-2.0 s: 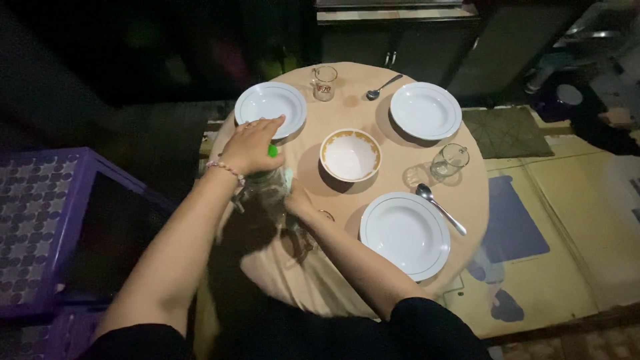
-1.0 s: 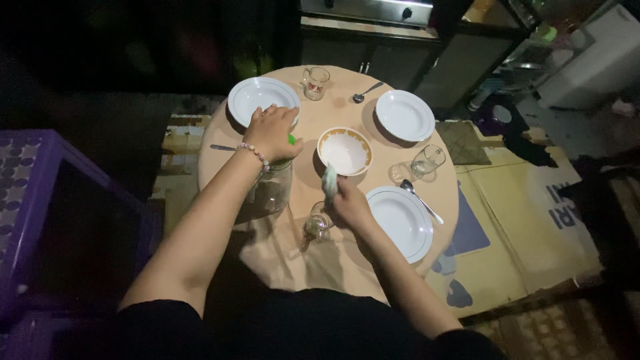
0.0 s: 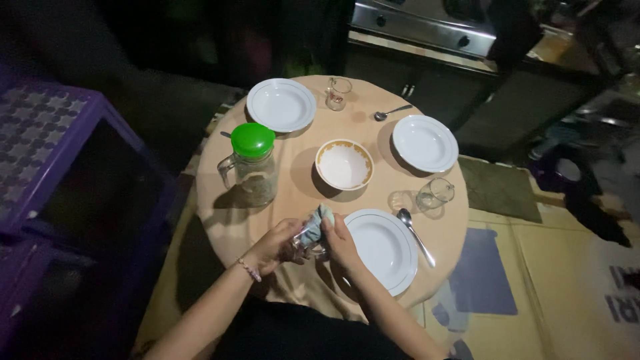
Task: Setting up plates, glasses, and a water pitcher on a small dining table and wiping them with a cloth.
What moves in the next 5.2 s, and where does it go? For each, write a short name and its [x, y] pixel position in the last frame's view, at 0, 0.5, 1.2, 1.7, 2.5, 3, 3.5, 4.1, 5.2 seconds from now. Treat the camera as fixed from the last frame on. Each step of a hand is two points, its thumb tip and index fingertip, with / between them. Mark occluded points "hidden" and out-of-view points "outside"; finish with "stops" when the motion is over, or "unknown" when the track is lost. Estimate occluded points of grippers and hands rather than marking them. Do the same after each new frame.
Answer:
light green cloth: [319, 222] [317, 213] [360, 219] [321, 233] [315, 239] [340, 275] [364, 249] [368, 250] [369, 237]
glass mug with red print: [307, 239] [299, 229] [325, 241] [315, 256] [290, 245] [324, 252] [317, 234] [308, 228] [308, 230]
left hand: [297, 221]/[306, 225] [313, 242]/[299, 215] [335, 251]/[323, 224] [327, 269]/[320, 233] [279, 243]/[294, 230] [348, 270]/[319, 235] [327, 247]/[308, 218] [311, 239]/[305, 209] [345, 266]/[331, 251]
right hand: [324, 220]/[318, 216] [318, 245]/[316, 221] [382, 199]/[354, 207] [335, 216]/[327, 220] [319, 245]/[310, 230] [340, 255]/[325, 257] [375, 236]/[356, 242] [379, 239]/[366, 243] [362, 250]/[372, 228]

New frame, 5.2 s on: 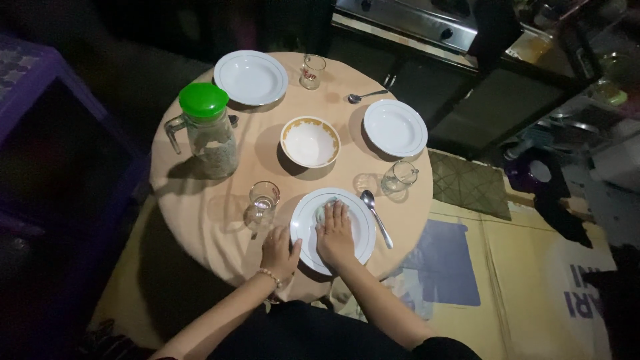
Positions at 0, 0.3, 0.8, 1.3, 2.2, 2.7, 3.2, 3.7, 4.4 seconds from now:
light green cloth: [326, 213] [317, 216] [348, 237] [330, 192] [347, 231] [317, 192] [312, 240] [337, 221] [312, 241]
left hand: [299, 241]/[287, 226] [298, 230]/[292, 226] [299, 229]/[293, 219] [298, 229]/[292, 220] [298, 231]/[288, 213] [297, 227]/[288, 210] [297, 228]/[289, 211] [296, 229]/[291, 220] [296, 228]/[289, 214]
right hand: [317, 226]/[330, 204] [311, 230]/[318, 205] [343, 249]/[346, 230] [317, 209]/[327, 186] [342, 265]/[341, 233] [307, 210]/[315, 185] [312, 254]/[309, 237] [325, 233]/[336, 211] [311, 255]/[310, 237]

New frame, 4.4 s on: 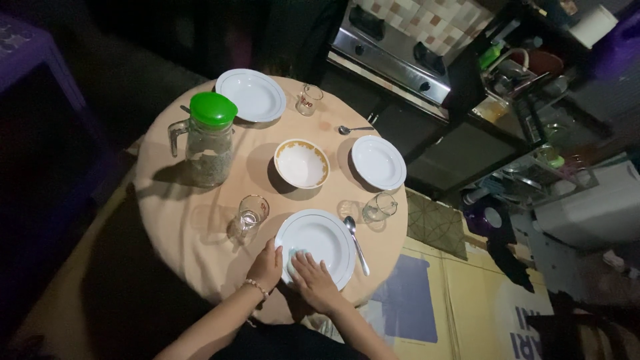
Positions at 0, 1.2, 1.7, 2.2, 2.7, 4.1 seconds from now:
light green cloth: [296, 261] [293, 230] [306, 265] [340, 224] [307, 223] [332, 218]
right hand: [295, 275]/[294, 257] [286, 246]/[293, 221] [306, 283]/[301, 262] [331, 242]/[340, 221] [297, 239]/[307, 216] [319, 232]/[333, 212]

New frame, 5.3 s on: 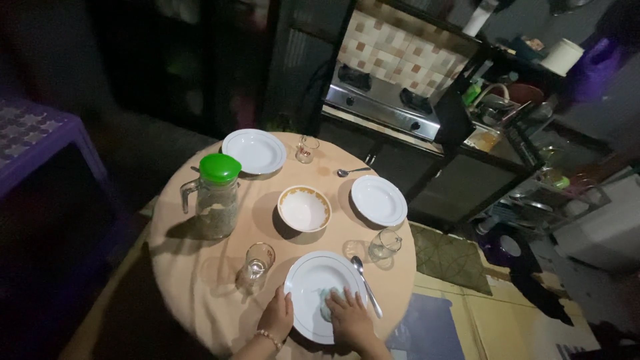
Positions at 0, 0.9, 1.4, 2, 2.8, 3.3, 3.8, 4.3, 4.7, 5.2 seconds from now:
light green cloth: [331, 303] [301, 293] [328, 312] [345, 264] [296, 286] [335, 308] [343, 265] [310, 267] [309, 298] [347, 300]
right hand: [335, 317]/[329, 299] [300, 307]/[300, 288] [325, 325]/[326, 310] [336, 283]/[343, 263] [293, 304]/[293, 280] [329, 320]/[332, 301] [328, 281]/[340, 260] [299, 282]/[310, 259] [306, 313]/[304, 296] [334, 312]/[339, 298]

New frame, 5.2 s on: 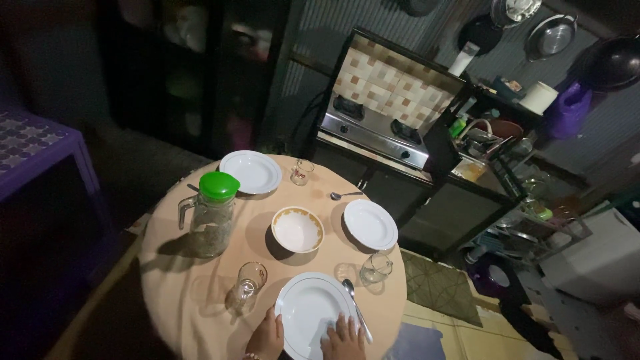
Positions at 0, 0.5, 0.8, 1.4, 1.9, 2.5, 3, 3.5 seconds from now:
light green cloth: [337, 327] [323, 298] [310, 296] [314, 328] [344, 318] [315, 294] [303, 315] [334, 332]
right hand: [324, 339]/[329, 324] [306, 315]/[323, 294] [293, 309]/[309, 292] [303, 346]/[303, 335] [331, 332]/[336, 317] [300, 308]/[315, 289] [297, 331]/[297, 317] [322, 350]/[326, 330]

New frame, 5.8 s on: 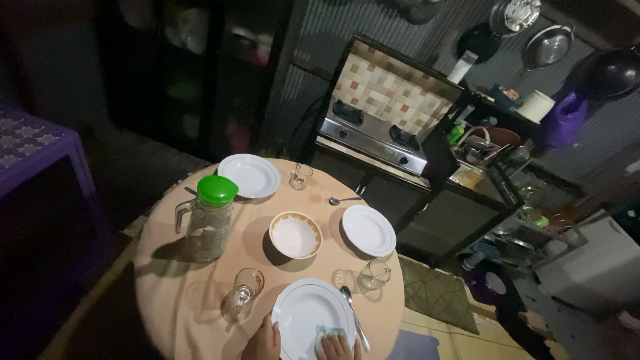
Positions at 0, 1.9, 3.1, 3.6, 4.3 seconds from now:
light green cloth: [329, 336] [337, 338] [275, 309] [300, 315] [330, 323]
right hand: [322, 346]/[327, 330] [324, 349]/[335, 330] [276, 329]/[274, 307] outside/[276, 339] [323, 344]/[331, 318]

